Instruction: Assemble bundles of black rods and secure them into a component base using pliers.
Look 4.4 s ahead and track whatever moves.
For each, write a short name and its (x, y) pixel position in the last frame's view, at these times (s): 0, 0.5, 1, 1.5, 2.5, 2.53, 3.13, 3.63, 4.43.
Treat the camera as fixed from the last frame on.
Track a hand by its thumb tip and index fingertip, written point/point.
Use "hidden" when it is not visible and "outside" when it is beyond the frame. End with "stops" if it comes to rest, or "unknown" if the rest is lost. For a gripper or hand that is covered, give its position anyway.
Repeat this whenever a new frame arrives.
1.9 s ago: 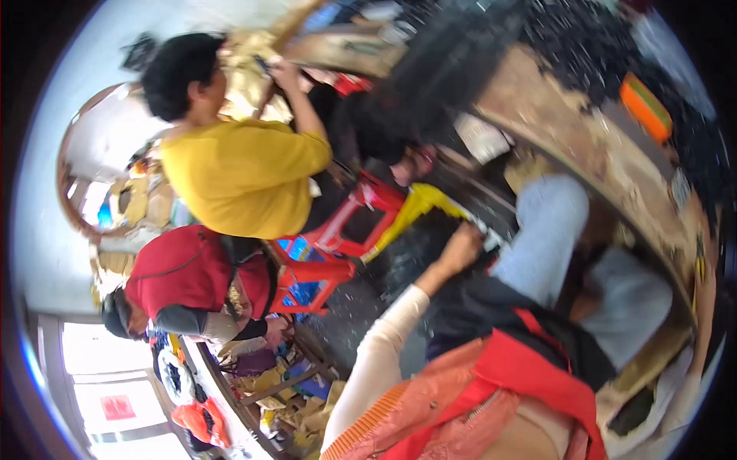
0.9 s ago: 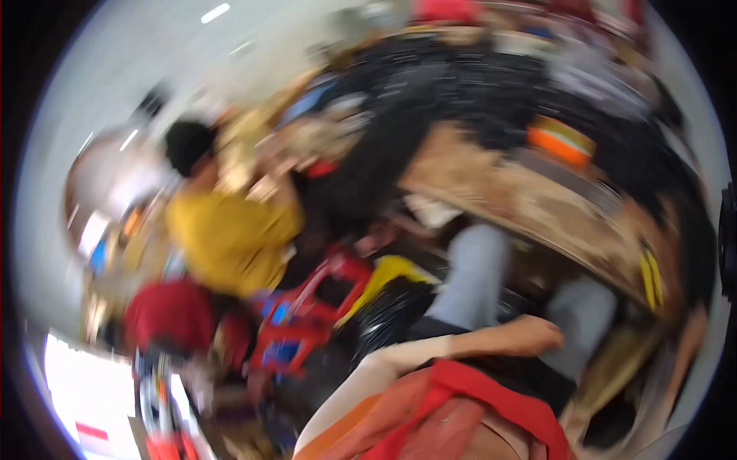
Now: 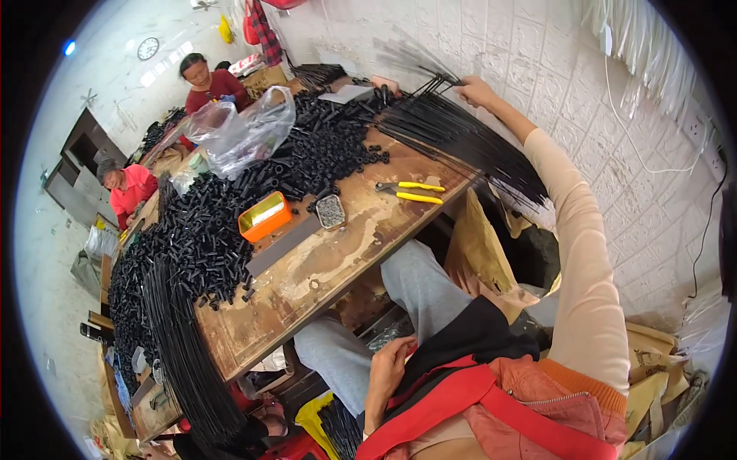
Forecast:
bundle of thin black rods: (443, 78) (334, 96) (213, 292) (273, 294) (306, 318) (311, 318) (323, 302) (298, 285) (282, 277)
left hand: (403, 347)/(410, 339) (335, 298)/(344, 291) (249, 327)/(264, 320) (270, 303)/(305, 284) (284, 317)/(311, 294) (285, 316)/(314, 293) (275, 264)/(304, 251) (292, 308)/(293, 297) (293, 302)/(281, 281)
right hand: (449, 97)/(458, 101) (313, 73)/(313, 97) (251, 215)/(255, 231) (201, 221)/(201, 242) (238, 266)/(226, 277) (239, 266)/(226, 277) (360, 347)/(353, 345) (316, 312)/(300, 306) (326, 267)/(318, 258)

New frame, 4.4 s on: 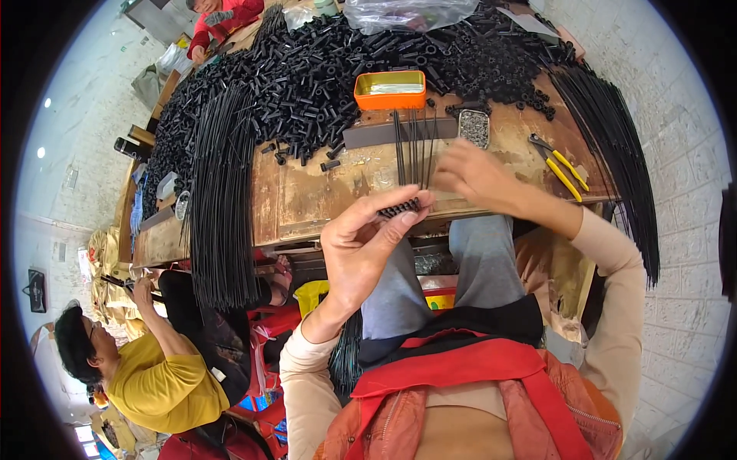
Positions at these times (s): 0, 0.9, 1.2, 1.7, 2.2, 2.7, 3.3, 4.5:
bundle of thin black rods: (412, 184) (394, 166) (397, 195) (402, 202) (404, 201) (399, 210) (404, 212) (410, 188)
thin silver wire: hidden (391, 78) (411, 162) (413, 166) (425, 161) (408, 175) (391, 183) (411, 235)
left hand: (407, 220)/(409, 189) (410, 211)/(415, 168) (401, 179)/(403, 153) (401, 180)/(406, 158) (396, 178)/(399, 156) (386, 192)/(399, 163) (401, 199)/(410, 164) (420, 228)/(429, 183)
right hand: (442, 185)/(437, 170) (398, 76)/(397, 72) (452, 164)/(420, 149) (457, 186)/(423, 163) (477, 174)/(454, 149) (478, 186)/(447, 163) (459, 173)/(424, 149) (433, 202)/(410, 184)

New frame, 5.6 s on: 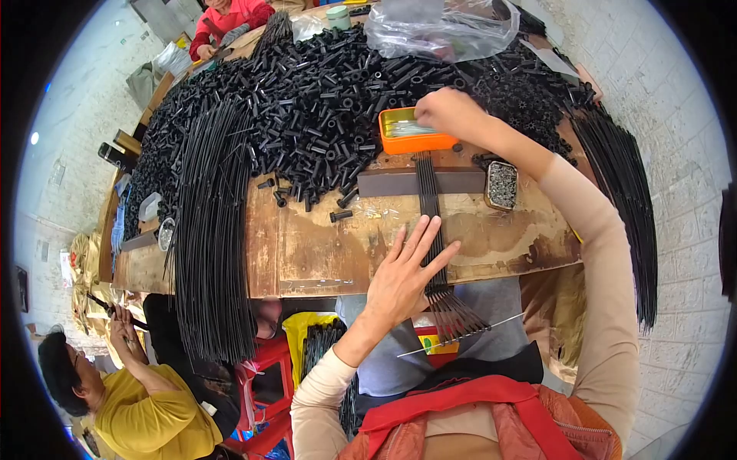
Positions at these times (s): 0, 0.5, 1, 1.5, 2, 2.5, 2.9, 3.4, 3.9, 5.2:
bundle of thin black rods: (433, 247) (432, 243) (432, 249) (430, 248) (431, 248) (432, 247) (432, 245) (432, 243) (435, 294) (432, 304)
thin silver wire: (461, 336) (452, 309) (444, 317) (442, 318) (443, 318) (447, 308) (448, 307) (449, 306) (444, 413) (429, 435)
thin silver wire: hidden (418, 117) (436, 157) (429, 158) (427, 158) (422, 155) (426, 155) (408, 125) hidden hidden
left hand: (415, 284)/(457, 242) (444, 285)/(459, 243) (430, 283)/(458, 243) (425, 280)/(458, 242) (420, 281)/(456, 243) (445, 288)/(458, 241) unknown
right hand: (428, 121)/(424, 118) (431, 121)/(430, 119) (462, 173)/(449, 162) (457, 169)/(442, 157) (455, 169)/(441, 156) (441, 159)/(436, 152) (451, 153)/(446, 147) (421, 128)/(417, 123) (421, 123)/(419, 121) (470, 173)/(450, 163)

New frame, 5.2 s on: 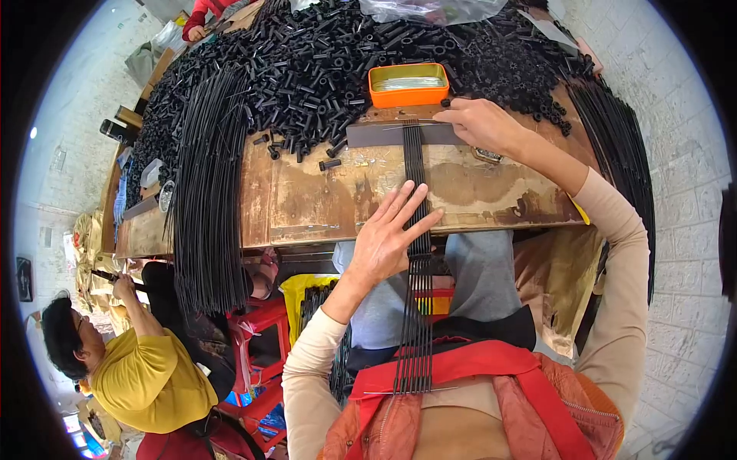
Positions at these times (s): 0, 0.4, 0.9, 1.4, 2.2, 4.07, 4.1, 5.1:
bundle of thin black rods: (418, 253) (418, 253) (418, 252) (419, 253) (448, 165) (457, 254) (459, 251) (459, 241)
thin silver wire: (412, 391) (418, 390) (424, 388) (421, 383) hidden hidden hidden (456, 238)
thin silver wire: (412, 125) (409, 126) (413, 122) (411, 123) hidden hidden hidden (456, 232)
right hand: (458, 126)/(438, 116) (455, 125)/(436, 118) (435, 118)/(431, 115) (436, 116)/(431, 108) (457, 158)/(437, 159) (447, 254)/(442, 249) (446, 253)/(443, 252) (447, 255)/(448, 256)

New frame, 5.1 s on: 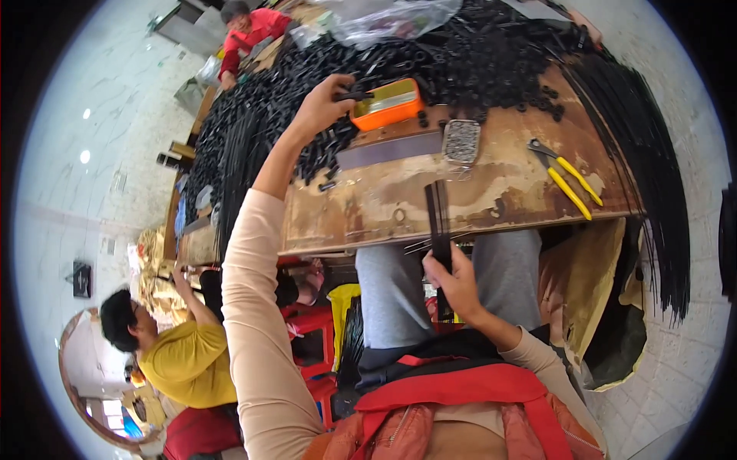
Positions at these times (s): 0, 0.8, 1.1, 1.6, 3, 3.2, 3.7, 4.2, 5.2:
bundle of thin black rods: (441, 247) (429, 248) (429, 252) (468, 339) (416, 344) stops
thin silver wire: (438, 244) hidden hidden hidden (399, 270) stops
thin silver wire: (438, 238) hidden hidden hidden (396, 264) stops
short black plastic hub: (357, 95) (352, 121) (321, 116) (429, 315) (362, 263) (366, 263) (367, 261) (371, 262) (373, 267)
flanged black plastic sleeve: (343, 97) (324, 115) (317, 122) (393, 314) (343, 279) (347, 280) (342, 279) (346, 278) (346, 283)
left hand: (351, 104)/(353, 86) (355, 126)/(349, 116) (337, 116)/(337, 117) (411, 305)/(422, 285) (359, 271)/(366, 266) (362, 271)/(371, 265) (361, 271)/(363, 252) (365, 271)/(372, 262) (367, 275)/(375, 262)
right hand: (427, 261)/(430, 261) (415, 256)/(418, 257) (413, 257)/(415, 256) (405, 298)/(403, 297) (397, 309)/(398, 304) stops

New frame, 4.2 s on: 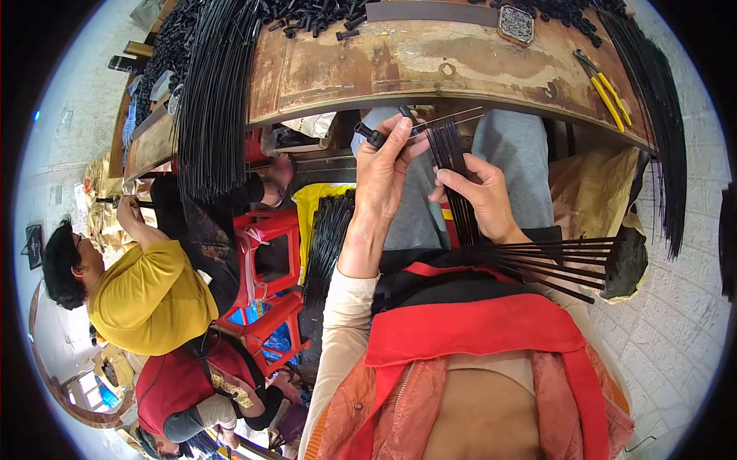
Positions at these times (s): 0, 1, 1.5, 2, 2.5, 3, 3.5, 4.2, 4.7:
short black plastic hub: (408, 116) (413, 120) (413, 119) (419, 121) (419, 123) (419, 124) (417, 126) (426, 122) (423, 122)
flanged black plastic sleeve: (370, 136) (373, 140) (373, 148) (377, 153) (379, 154) (380, 154) (386, 158) (368, 141) (412, 91)
left hand: (401, 125)/(407, 117) (407, 128)/(414, 115) (417, 139)/(418, 117) (417, 141)/(417, 118) (414, 143)/(420, 120) (413, 146)/(418, 122) (413, 146)/(432, 132) (397, 117)/(410, 93) (422, 104)/(429, 88)

